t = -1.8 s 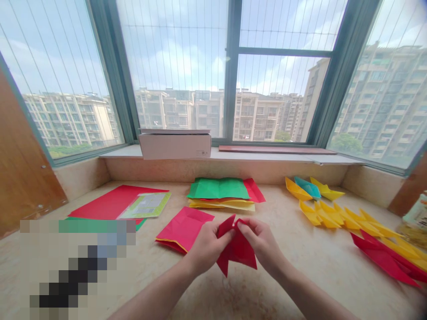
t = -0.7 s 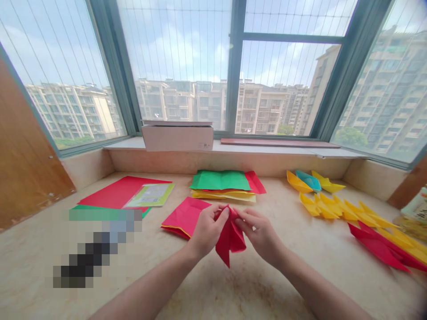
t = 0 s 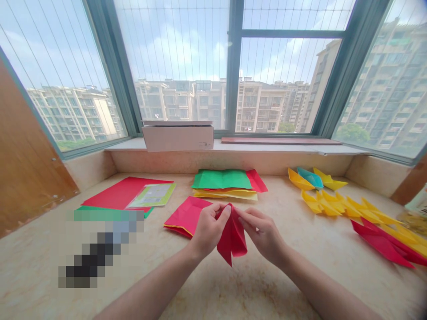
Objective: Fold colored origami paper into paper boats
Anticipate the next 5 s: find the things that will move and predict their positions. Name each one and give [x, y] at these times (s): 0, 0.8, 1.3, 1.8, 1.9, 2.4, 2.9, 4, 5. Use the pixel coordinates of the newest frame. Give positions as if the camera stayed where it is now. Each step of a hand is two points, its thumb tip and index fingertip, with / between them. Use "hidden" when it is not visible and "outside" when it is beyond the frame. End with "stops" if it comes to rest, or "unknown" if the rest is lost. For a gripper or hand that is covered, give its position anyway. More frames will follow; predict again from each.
red origami paper boat: [232, 235] [232, 235] [233, 237] [238, 235] [238, 233] [238, 234] [239, 234] [241, 238] [238, 219]
right hand: [242, 221]/[231, 210] [241, 225]/[230, 210] [243, 224]/[228, 213] [243, 222]/[232, 211] [244, 221]/[233, 210] [244, 220]/[233, 210] [246, 218]/[235, 211] [241, 215]/[238, 218] [241, 217]/[236, 208]

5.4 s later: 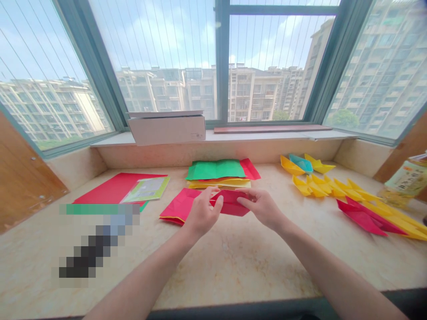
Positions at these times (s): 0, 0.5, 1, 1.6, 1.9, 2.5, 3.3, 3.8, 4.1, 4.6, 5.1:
red origami paper boat: [232, 203] [230, 205] [232, 216] [231, 219] [231, 221] [234, 228] stops
left hand: [222, 196]/[221, 192] [229, 200]/[228, 203] [231, 205]/[235, 201] [231, 203]/[233, 204] [232, 203]/[233, 206] [233, 203]/[235, 206] [234, 207]/[236, 206] stops
right hand: [237, 199]/[234, 191] [240, 194]/[238, 185] [239, 201]/[234, 193] [237, 201]/[235, 199] [236, 201]/[234, 197] [236, 201]/[235, 201] [236, 201]/[235, 204] [235, 202]/[233, 203] [236, 202]/[233, 203] [236, 201]/[233, 203] [238, 199]/[234, 199]

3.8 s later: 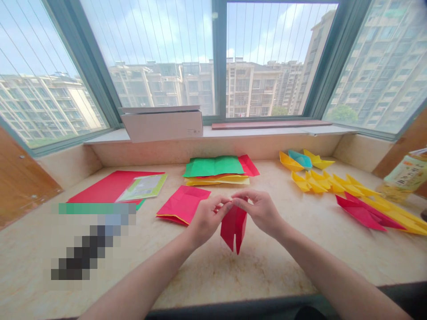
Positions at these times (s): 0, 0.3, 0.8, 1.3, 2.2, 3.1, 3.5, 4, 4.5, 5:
red origami paper boat: [234, 227] [234, 227] [234, 227] [235, 226] [231, 206] [222, 198] [222, 194] [232, 195] [225, 198] [228, 193]
left hand: [234, 206]/[238, 205] [233, 206]/[237, 205] [233, 205]/[234, 207] [234, 207]/[235, 204] [227, 196]/[227, 208] [213, 185]/[226, 196] [224, 191]/[226, 193] [229, 198]/[230, 196] [232, 205]/[225, 184] [229, 203]/[229, 202]
right hand: [234, 201]/[231, 201] [234, 200]/[231, 201] [234, 199]/[231, 201] [236, 197]/[232, 197] [230, 206]/[227, 202] [237, 204]/[222, 198] [236, 201]/[225, 193] [236, 195]/[231, 192] [235, 202]/[226, 196] [236, 200]/[233, 196]

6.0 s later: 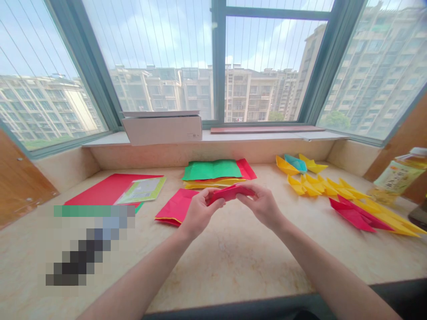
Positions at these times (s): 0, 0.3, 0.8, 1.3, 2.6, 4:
red origami paper boat: [229, 193] [231, 195] [232, 198] [231, 202] [223, 191] [221, 193]
left hand: [226, 199]/[223, 192] [228, 204]/[228, 202] [232, 206]/[236, 208] [234, 211]/[235, 215] [216, 190]/[215, 200] [215, 189]/[215, 200]
right hand: [238, 195]/[235, 186] [237, 195]/[238, 176] [236, 196]/[234, 192] [236, 196]/[234, 197] [239, 189]/[234, 188] [242, 188]/[239, 186]

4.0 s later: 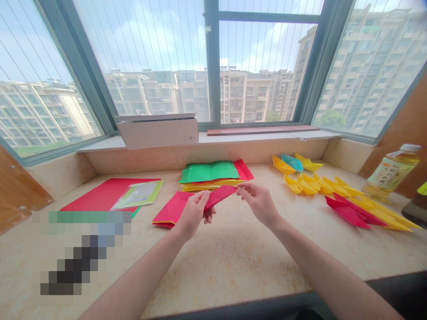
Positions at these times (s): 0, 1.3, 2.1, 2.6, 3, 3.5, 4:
red origami paper boat: [219, 196] [220, 200] [218, 204] [220, 210] [223, 215] [224, 214] [225, 211]
left hand: [212, 192]/[212, 203] [218, 204]/[220, 201] [214, 203]/[220, 201] [220, 211]/[224, 209] [221, 211]/[223, 211] [219, 212]/[223, 213] [218, 209]/[222, 208]
right hand: [239, 189]/[236, 188] [231, 202]/[227, 201] [233, 205]/[225, 195] [228, 210]/[223, 207] [229, 211]/[225, 211] [227, 212]/[225, 212] [227, 208]/[228, 210]

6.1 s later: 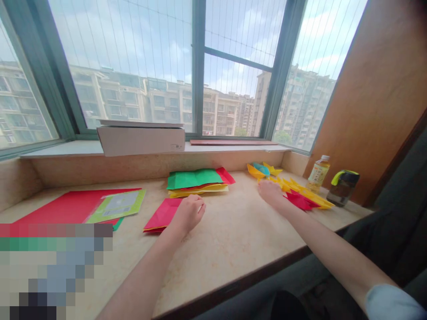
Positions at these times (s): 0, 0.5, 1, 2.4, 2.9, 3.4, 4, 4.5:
creased green paper sheet: [195, 179] [193, 180] hidden [217, 179] [218, 180] [221, 190] [219, 198] [220, 190]
stack of folded red and yellow paper: [163, 216] [163, 216] [163, 216] [172, 231] stops
left hand: [204, 205]/[205, 211] [200, 205]/[201, 210] [201, 205]/[201, 210] [194, 188]/[194, 185] [185, 184]/[186, 182] [191, 186]/[191, 187] [199, 189]/[202, 190] unknown

